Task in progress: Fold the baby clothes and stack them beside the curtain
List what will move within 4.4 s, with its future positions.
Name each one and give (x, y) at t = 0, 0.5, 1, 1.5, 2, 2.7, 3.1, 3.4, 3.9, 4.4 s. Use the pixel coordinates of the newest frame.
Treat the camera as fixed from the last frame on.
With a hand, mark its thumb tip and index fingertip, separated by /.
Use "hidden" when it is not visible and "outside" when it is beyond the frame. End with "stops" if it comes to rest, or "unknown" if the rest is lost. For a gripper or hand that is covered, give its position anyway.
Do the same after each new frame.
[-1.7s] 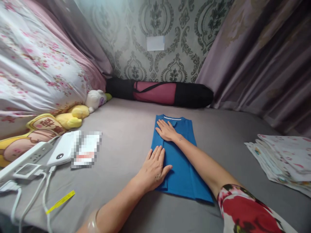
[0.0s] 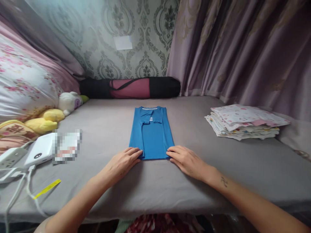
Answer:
blue baby shirt: (152, 133) (152, 132) (151, 130) (151, 125) (152, 125) (151, 124) stops
left hand: (140, 160)/(144, 153) (129, 155)/(142, 146) (129, 147)/(136, 146) (137, 132)/(134, 139) (136, 132)/(134, 137) (134, 132)/(132, 134) (143, 135)/(145, 130) (147, 138)/(148, 131) (139, 132)/(141, 126) (129, 124)/(132, 122)
right hand: (172, 159)/(165, 156) (180, 155)/(166, 148) (176, 148)/(166, 146) (171, 132)/(169, 132) (170, 133)/(169, 131) (170, 131)/(169, 128) (161, 141)/(155, 132) (159, 145)/(151, 136) (157, 141)/(150, 135) (149, 141)/(142, 136)

